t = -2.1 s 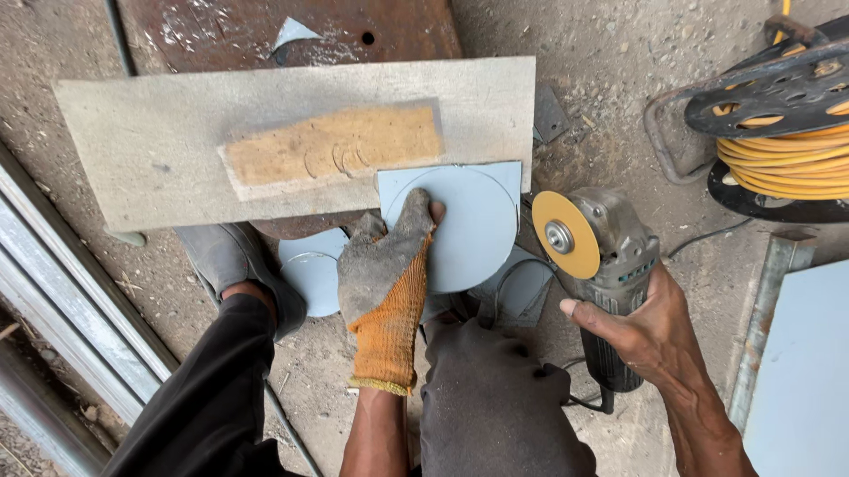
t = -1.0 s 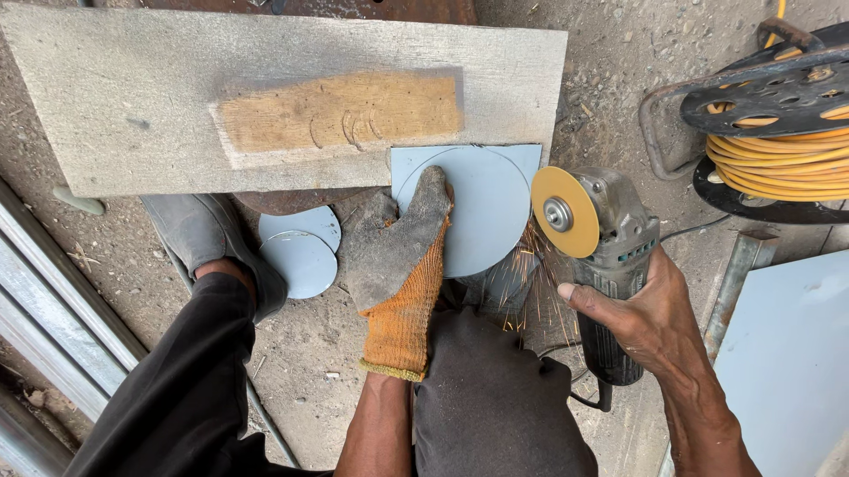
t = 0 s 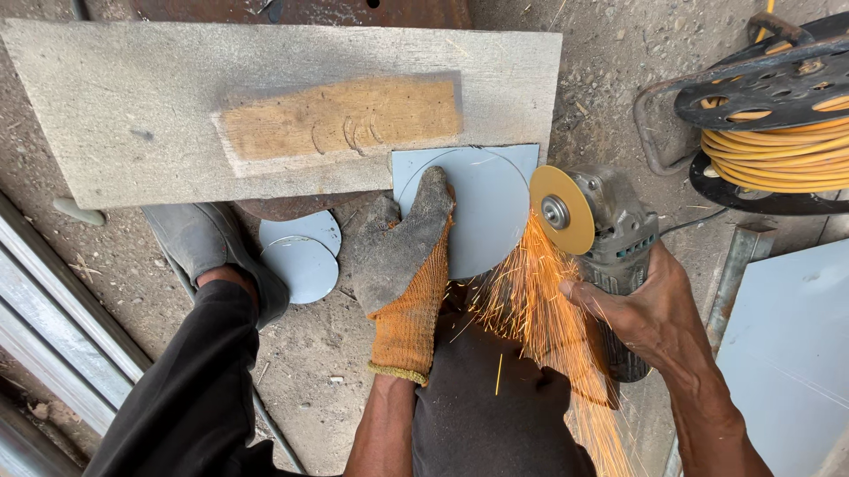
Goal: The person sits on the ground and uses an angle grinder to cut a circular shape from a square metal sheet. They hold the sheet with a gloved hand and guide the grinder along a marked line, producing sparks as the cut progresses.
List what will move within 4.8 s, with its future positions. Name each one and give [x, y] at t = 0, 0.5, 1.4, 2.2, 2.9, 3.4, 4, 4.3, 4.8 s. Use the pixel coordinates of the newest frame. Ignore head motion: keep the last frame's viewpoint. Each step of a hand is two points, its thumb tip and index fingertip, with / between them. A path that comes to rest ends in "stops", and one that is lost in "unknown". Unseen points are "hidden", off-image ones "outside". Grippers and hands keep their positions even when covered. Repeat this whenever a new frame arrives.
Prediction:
angle grinder with yellow disc: [612, 249] [607, 251] [651, 265] [612, 236] [614, 234] [616, 231] stops
left hand: [446, 184]/[429, 218] [441, 183]/[424, 217] [448, 222]/[433, 249] [441, 183]/[432, 211] [442, 185]/[432, 189] [444, 182]/[432, 193] [444, 182]/[430, 201] [445, 180]/[430, 204] [442, 183]/[424, 208]
right hand: [570, 292]/[597, 247] [565, 291]/[598, 236] [603, 316]/[614, 248] [575, 280]/[605, 209] [579, 281]/[610, 219] [573, 279]/[614, 206] [577, 275]/[615, 219] [577, 275]/[612, 210] [585, 276]/[613, 209]

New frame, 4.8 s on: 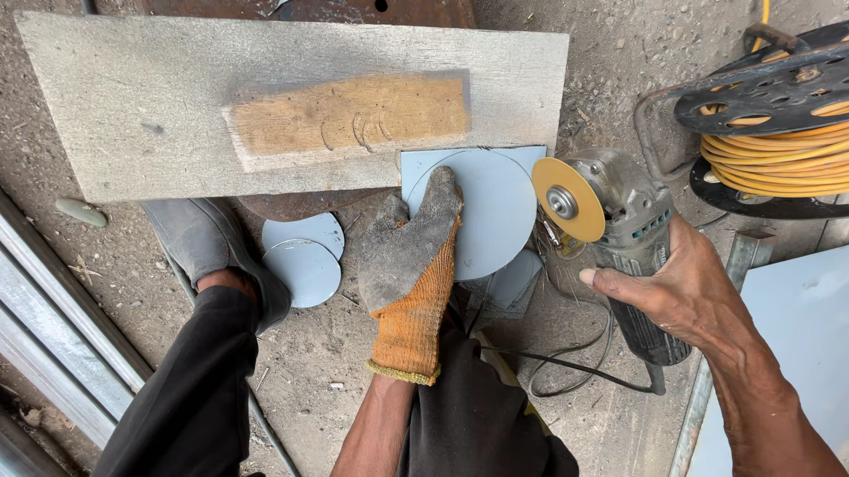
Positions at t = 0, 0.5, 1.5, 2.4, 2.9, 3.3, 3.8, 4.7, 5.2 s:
angle grinder with yellow disc: [627, 232] [626, 227] [622, 218] [629, 219] [645, 217] [633, 216] [629, 211] stops
right hand: [594, 282]/[620, 215] [589, 276]/[623, 211] [585, 264]/[611, 202] [592, 271]/[624, 198] [606, 272]/[634, 196] [594, 268]/[624, 197] [595, 263]/[624, 191] [595, 265]/[607, 195] [590, 264]/[606, 200]

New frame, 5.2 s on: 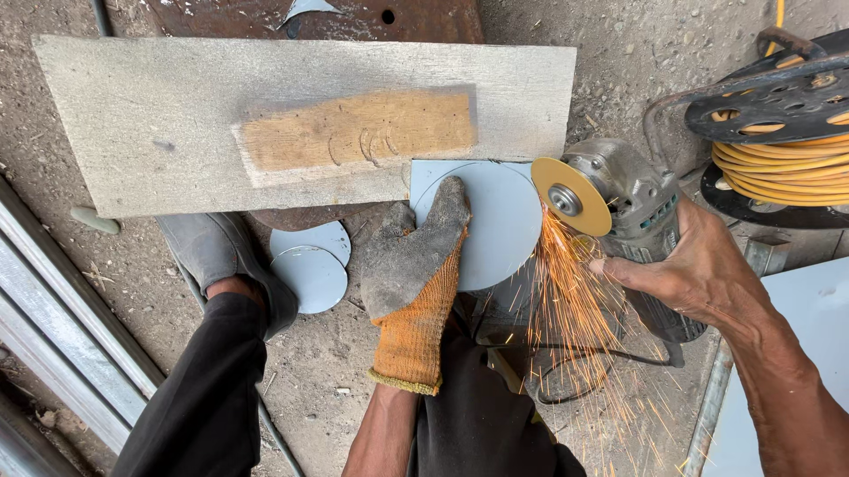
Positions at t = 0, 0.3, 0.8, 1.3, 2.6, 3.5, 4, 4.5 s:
angle grinder with yellow disc: [637, 220] [636, 216] [633, 211] [638, 213] [630, 209] [634, 203] stops
right hand: [600, 273]/[617, 207] [600, 270]/[621, 209] [603, 261]/[623, 205] [607, 267]/[634, 207] [602, 264]/[618, 204] [603, 260]/[616, 201] [606, 254]/[620, 186] [605, 255]/[619, 192]

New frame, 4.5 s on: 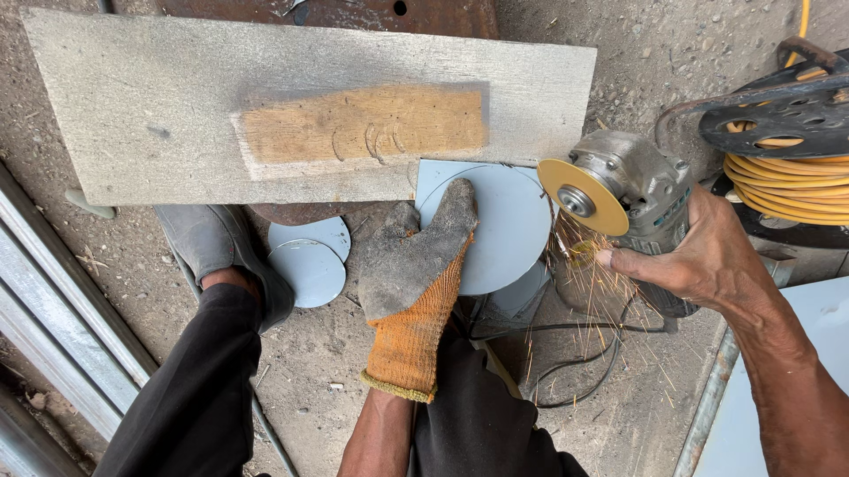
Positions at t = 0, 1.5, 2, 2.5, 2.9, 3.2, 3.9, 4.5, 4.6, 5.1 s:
angle grinder with yellow disc: [645, 209] [654, 203] [666, 209] [659, 208] [662, 202] [662, 203] [701, 195] [663, 201] stops
left hand: [475, 198]/[447, 218] [477, 199]/[446, 215] [474, 199]/[442, 214] [472, 202]/[440, 216] [474, 201]/[438, 214] [475, 201]/[439, 213] [477, 207]/[440, 216] [476, 209]/[442, 232] [480, 207]/[441, 223] [478, 217]/[448, 220]
right hand: [612, 265]/[629, 201] [623, 263]/[651, 186] [638, 274]/[658, 189] [626, 270]/[648, 181] [635, 261]/[661, 175] [635, 262]/[653, 178] [651, 260]/[673, 183] [629, 264]/[651, 173] [627, 264]/[650, 170] [624, 256]/[644, 176]

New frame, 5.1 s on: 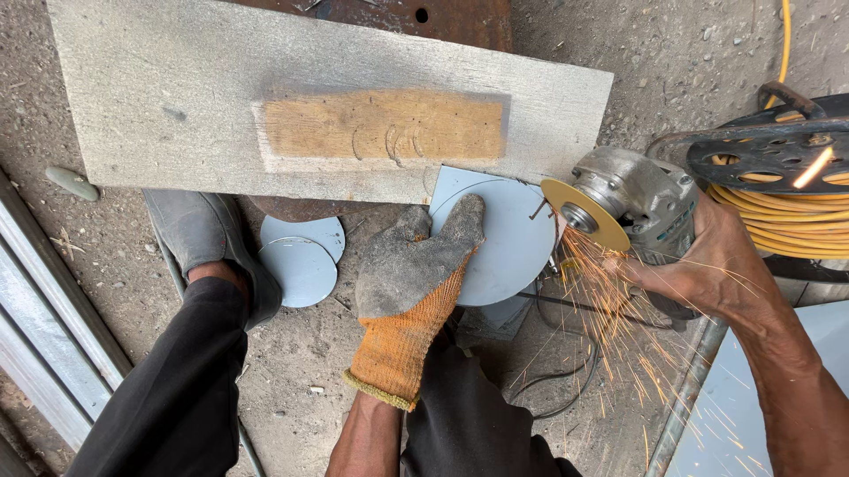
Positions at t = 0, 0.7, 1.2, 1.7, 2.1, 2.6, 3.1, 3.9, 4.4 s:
angle grinder with yellow disc: [653, 219] [652, 212] [671, 223] [669, 223] [667, 219] [667, 215] [668, 206] [669, 206] [671, 213]
left hand: [480, 224]/[448, 225] [484, 228]/[462, 222] [486, 213]/[444, 231] [490, 219]/[451, 241] [489, 217]/[458, 228] [495, 223]/[460, 226] [497, 224]/[461, 227] [491, 227]/[474, 221] [493, 215]/[456, 228]
right hand: [616, 273]/[638, 196] [623, 265]/[643, 188] [631, 279]/[648, 196] [637, 283]/[668, 200] [635, 278]/[674, 200] [637, 276]/[676, 189] [639, 267]/[675, 183] stops

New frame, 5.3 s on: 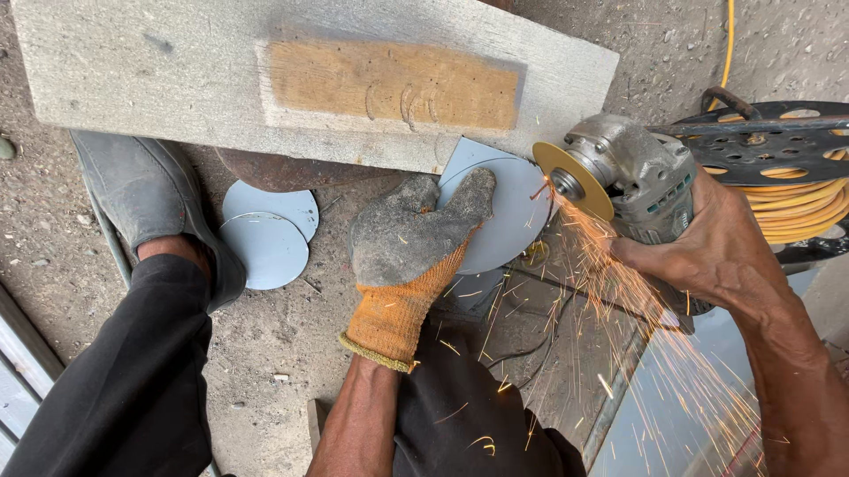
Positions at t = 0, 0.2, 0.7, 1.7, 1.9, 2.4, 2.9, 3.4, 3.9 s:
angle grinder with yellow disc: [647, 200] [648, 205] [653, 215] [647, 206] [649, 213] [646, 241] [635, 248] stops
left hand: [478, 207]/[472, 191] [477, 213]/[479, 194] [483, 208]/[466, 200] [477, 210]/[456, 206] [477, 209]/[460, 197] [489, 204]/[452, 216] [483, 212]/[466, 200] [482, 194]/[438, 226] [496, 201]/[451, 211]
right hand: [614, 250]/[642, 177] [615, 257]/[639, 180] [617, 268]/[647, 192] [610, 259]/[637, 185] [615, 267]/[640, 190] [610, 291]/[629, 215] [599, 294]/[615, 235] [594, 294]/[617, 235] [598, 293]/[625, 227]

